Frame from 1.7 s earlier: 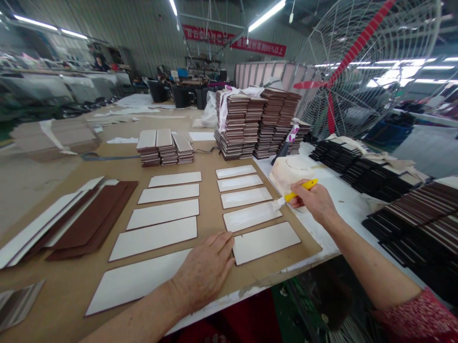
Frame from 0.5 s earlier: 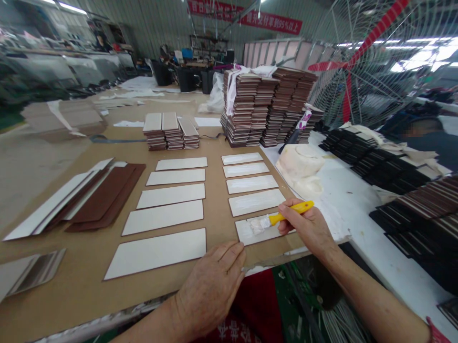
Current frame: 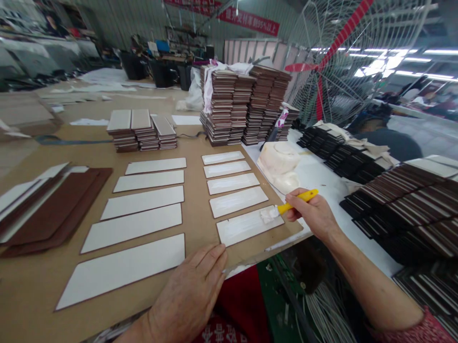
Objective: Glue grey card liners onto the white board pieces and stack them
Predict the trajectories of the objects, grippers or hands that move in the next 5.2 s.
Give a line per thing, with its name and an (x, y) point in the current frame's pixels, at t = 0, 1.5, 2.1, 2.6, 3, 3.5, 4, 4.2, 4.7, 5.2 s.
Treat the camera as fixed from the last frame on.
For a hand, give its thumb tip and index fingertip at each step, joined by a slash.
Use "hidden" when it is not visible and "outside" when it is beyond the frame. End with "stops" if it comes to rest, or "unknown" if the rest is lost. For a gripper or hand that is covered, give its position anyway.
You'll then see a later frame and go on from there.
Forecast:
yellow-handled glue brush: (288, 206) (144, 146) (143, 152) (163, 149) (177, 148) (191, 145) (148, 149) (152, 151) (188, 145) (158, 150)
left hand: (221, 278)/(229, 260) (121, 182)/(129, 179) (125, 181)/(130, 176) (126, 182)/(130, 178) (125, 182)/(130, 178) (126, 181)/(130, 178) (126, 181)/(130, 178) (127, 181)/(130, 177) (127, 182)/(131, 178) (109, 205)/(127, 193)
right hand: (286, 195)/(287, 201) (141, 139)/(143, 143) (138, 144)/(143, 148) unknown

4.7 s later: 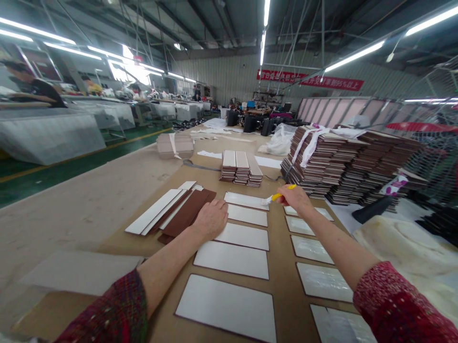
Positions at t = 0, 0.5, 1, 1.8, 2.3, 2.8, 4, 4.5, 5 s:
yellow-handled glue brush: (279, 194) (262, 196) (241, 199) (258, 203) (277, 209) (280, 199) (242, 222) (272, 228) (278, 217)
left hand: (227, 213)/(228, 209) (215, 230)/(225, 223) (214, 231)/(222, 220) (213, 231)/(221, 221) (214, 230)/(221, 222) (212, 229)/(221, 219) (202, 251)/(211, 245) stops
right hand: (276, 187)/(277, 192) (262, 190)/(260, 194) (240, 192)/(240, 196) (252, 196)/(256, 204) (271, 199)/(275, 209) (280, 193)/(276, 196) (243, 216)/(242, 223) (272, 222)/(271, 229) (277, 212)/(272, 215)

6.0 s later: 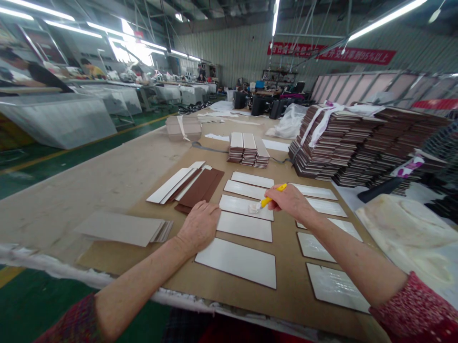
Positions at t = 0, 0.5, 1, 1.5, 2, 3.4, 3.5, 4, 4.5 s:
yellow-handled glue brush: (268, 200) (290, 201) (253, 207) (234, 212) (258, 216) (235, 213) (242, 215) (280, 222) (280, 226)
left hand: (213, 219)/(221, 213) (212, 219)/(221, 213) (202, 240)/(213, 232) (202, 239)/(212, 234) (202, 239)/(211, 234) (203, 239)/(210, 236) (203, 240)/(210, 236) (202, 241)/(210, 236) (188, 254)/(202, 247)
right hand: (267, 194)/(266, 201) (291, 193)/(288, 198) (255, 198)/(250, 204) (234, 206)/(232, 213) (258, 209)/(257, 218) (236, 206)/(236, 217) (242, 207)/(242, 218) (278, 214)/(278, 224) (276, 214)/(272, 221)

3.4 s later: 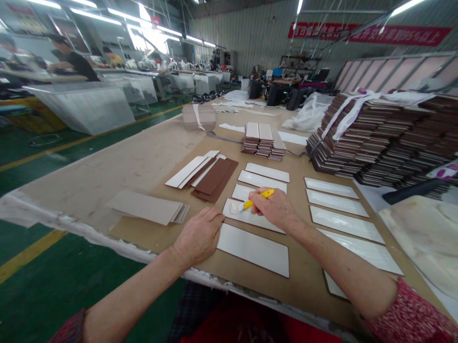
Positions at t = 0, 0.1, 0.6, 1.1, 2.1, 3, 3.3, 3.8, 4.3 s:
yellow-handled glue brush: (251, 202) (258, 205) (297, 215) (300, 218) (272, 243) (279, 242) (260, 235) (252, 239) (257, 244)
left hand: (218, 225)/(225, 222) (218, 225)/(225, 222) (218, 226)/(225, 222) (205, 235)/(218, 231) (207, 248)/(214, 250) stops
right hand: (252, 195)/(251, 206) (258, 196)/(258, 207) (296, 207)/(294, 217) (298, 205)/(290, 213) (270, 234)/(267, 246) (280, 242)/(273, 236) (260, 231)/(258, 233) (249, 238)/(247, 236) (256, 244)/(253, 246)

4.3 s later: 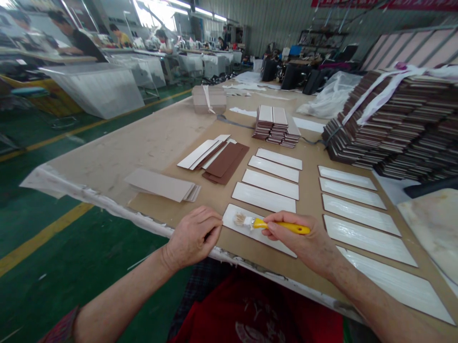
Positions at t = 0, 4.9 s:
grey card liner: (157, 184) (219, 193)
left hand: (217, 226)/(224, 228) (222, 207)/(227, 201)

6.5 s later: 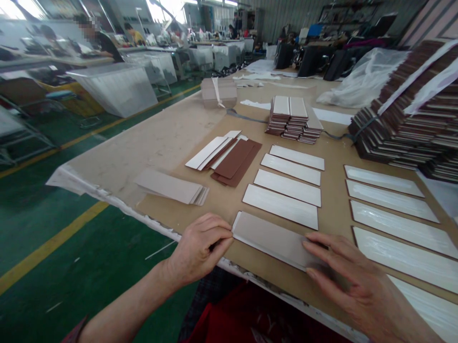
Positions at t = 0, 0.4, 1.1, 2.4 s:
right hand: (315, 266)/(303, 245) (310, 264)/(298, 243) (308, 260)/(296, 243) (310, 266)/(296, 248)

